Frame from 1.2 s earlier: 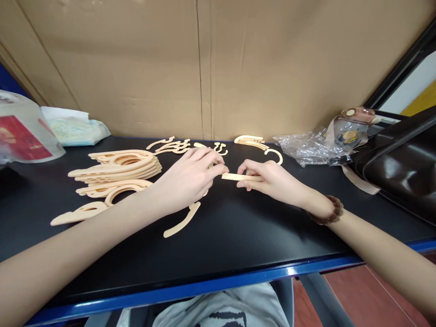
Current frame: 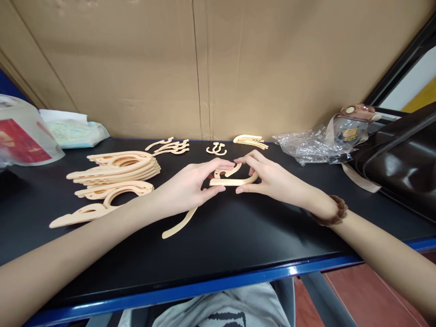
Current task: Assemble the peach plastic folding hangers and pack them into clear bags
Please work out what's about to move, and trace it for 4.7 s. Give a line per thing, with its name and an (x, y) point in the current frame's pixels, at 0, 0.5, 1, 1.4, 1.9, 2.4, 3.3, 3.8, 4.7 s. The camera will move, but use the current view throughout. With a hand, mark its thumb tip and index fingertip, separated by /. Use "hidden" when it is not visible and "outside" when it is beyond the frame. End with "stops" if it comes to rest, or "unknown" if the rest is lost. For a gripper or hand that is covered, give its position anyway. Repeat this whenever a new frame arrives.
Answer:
peach folding hanger: (235, 182) (232, 179) (230, 180) (233, 173) (227, 181) (226, 185) (226, 186) (207, 186) (203, 194)
peach notched hanger end piece: (184, 222) (184, 222) (184, 222) (184, 222) (184, 222) (184, 222) (204, 214) (230, 211) (265, 184)
left hand: (223, 187)/(235, 168) (206, 182)/(228, 180) (183, 171)/(200, 166) (210, 165)/(208, 162) (215, 173)/(218, 172) (215, 174)/(220, 177) (209, 175)/(213, 174) (203, 168)/(202, 171) (195, 172)/(197, 176)
right hand: (237, 191)/(233, 166) (242, 183)/(242, 172) (242, 181)/(240, 181) (239, 176)/(241, 178) (232, 187)/(234, 187) (227, 193)/(224, 188) (208, 261)/(196, 238) (230, 217)/(228, 204) (269, 175)/(267, 182)

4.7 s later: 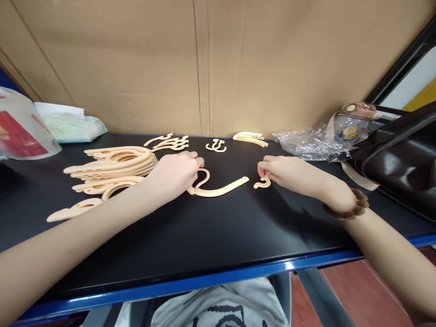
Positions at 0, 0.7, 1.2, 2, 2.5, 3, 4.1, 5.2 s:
peach folding hanger: (202, 190) (196, 181) (184, 180) (180, 180) (183, 182) (183, 185) (184, 183) (227, 178)
peach notched hanger end piece: (264, 181) (255, 178) (252, 181) (244, 182) (246, 187) (246, 189) (252, 188) (259, 174)
left hand: (195, 168)/(196, 172) (232, 191)/(231, 180) (227, 197)/(231, 195) (235, 188)/(223, 189) (237, 192)/(226, 193) (239, 194)/(228, 194) (239, 195)/(228, 196) (209, 180)/(228, 174)
right hand: (269, 172)/(267, 179) (255, 172)/(252, 172) (246, 186)/(249, 188) (241, 186)/(240, 187) (244, 195)/(243, 194) (245, 197)/(242, 196) (246, 198)/(243, 197) (272, 174)/(267, 183)

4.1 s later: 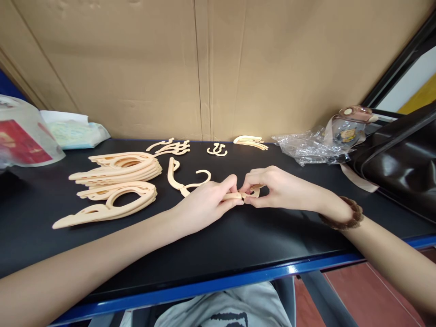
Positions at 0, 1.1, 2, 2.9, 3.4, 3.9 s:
peach folding hanger: (187, 188) (230, 182) (239, 194) (234, 196) (230, 196) (226, 192)
peach notched hanger end piece: (254, 192) (260, 178) (210, 186) (211, 193) (208, 195) hidden
left hand: (242, 199)/(231, 200) (212, 185)/(230, 178) (209, 184)/(224, 170) (227, 203)/(233, 176) (226, 212)/(229, 184) (226, 207)/(226, 175)
right hand: (248, 202)/(245, 201) (273, 177)/(268, 186) (260, 173)/(247, 174) (250, 214)/(230, 183) (246, 204)/(232, 179) (248, 182)/(238, 159)

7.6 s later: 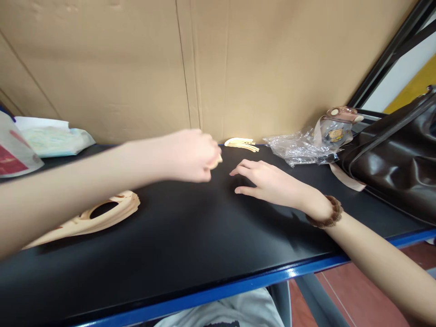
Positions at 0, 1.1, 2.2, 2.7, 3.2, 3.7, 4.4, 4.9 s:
peach notched hanger end piece: hidden (222, 208) (216, 200) (205, 200) stops
peach notched hanger end piece: hidden hidden hidden hidden hidden (205, 190) (208, 178) (205, 176)
peach hanger hook: hidden (199, 154) (202, 166) (208, 194) stops
peach slotted hanger arm: hidden hidden hidden (234, 143) (237, 148) (224, 169) (223, 174) (218, 180)
peach slotted hanger arm: hidden hidden hidden (236, 146) (236, 151) (223, 172) (224, 178) (217, 183)
right hand: (236, 190)/(232, 177) (208, 150)/(210, 155) (218, 168)/(222, 170) (233, 150)/(234, 148) (248, 151)/(249, 153) (239, 172)/(237, 166) (234, 173)/(232, 176) (225, 181)/(232, 182)

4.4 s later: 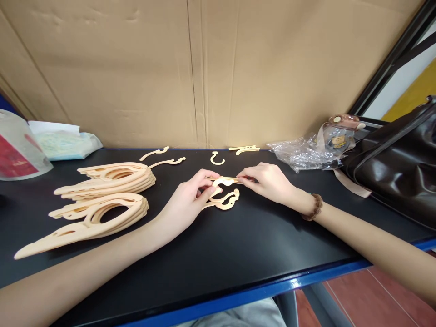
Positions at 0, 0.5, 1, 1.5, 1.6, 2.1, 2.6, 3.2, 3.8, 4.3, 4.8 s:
peach notched hanger end piece: (217, 183) (214, 181) (225, 183) (256, 157) (256, 157) (249, 160) (244, 169) (238, 182) (245, 180) (247, 178) (249, 173)
peach slotted hanger arm: (230, 179) (226, 184) (226, 184) (227, 184) (227, 184) (221, 180) (222, 181) (217, 193) (205, 184) (205, 183) (204, 191)
left hand: (219, 186)/(221, 180) (211, 182)/(215, 174) (218, 186)/(222, 173) (213, 190)/(213, 190) (213, 190)/(213, 190) (203, 175)/(209, 180) (216, 181)/(211, 189) (228, 198)/(217, 198) (219, 189)/(226, 185) (219, 187)/(218, 189) (224, 195)/(225, 201)
right hand: (241, 178)/(239, 181) (233, 186)/(239, 187) (234, 193)/(220, 182) (255, 160)/(249, 158) (255, 161)/(249, 161) (255, 165)/(250, 161) (248, 171)/(236, 167) (233, 186)/(228, 186) (234, 188)/(235, 175) (238, 184)/(237, 171) (244, 177)/(243, 174)

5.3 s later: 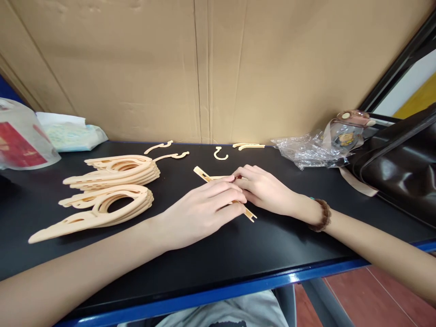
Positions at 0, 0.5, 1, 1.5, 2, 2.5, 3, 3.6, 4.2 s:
peach hanger hook: (231, 176) (237, 158) (244, 159) (248, 165) (241, 179) (239, 187) (238, 188) (234, 191) (225, 187)
peach slotted hanger arm: (225, 193) (223, 188) (194, 153) (202, 193) (200, 193) (205, 199) stops
left hand: (237, 209)/(243, 212) (221, 191)/(237, 182) (200, 159)/(211, 157) (236, 203)/(214, 209) (242, 207)/(210, 214) (245, 215)/(219, 215) (243, 215)/(217, 218) (241, 214)/(216, 218) (236, 209)/(224, 214)
right hand: (236, 190)/(233, 193) (245, 170)/(246, 173) (252, 160)/(245, 171) (244, 179)/(243, 178) (240, 194)/(238, 187) (238, 200)/(237, 192) (235, 202)/(237, 202) (232, 206)/(241, 205) (232, 197)/(233, 191)

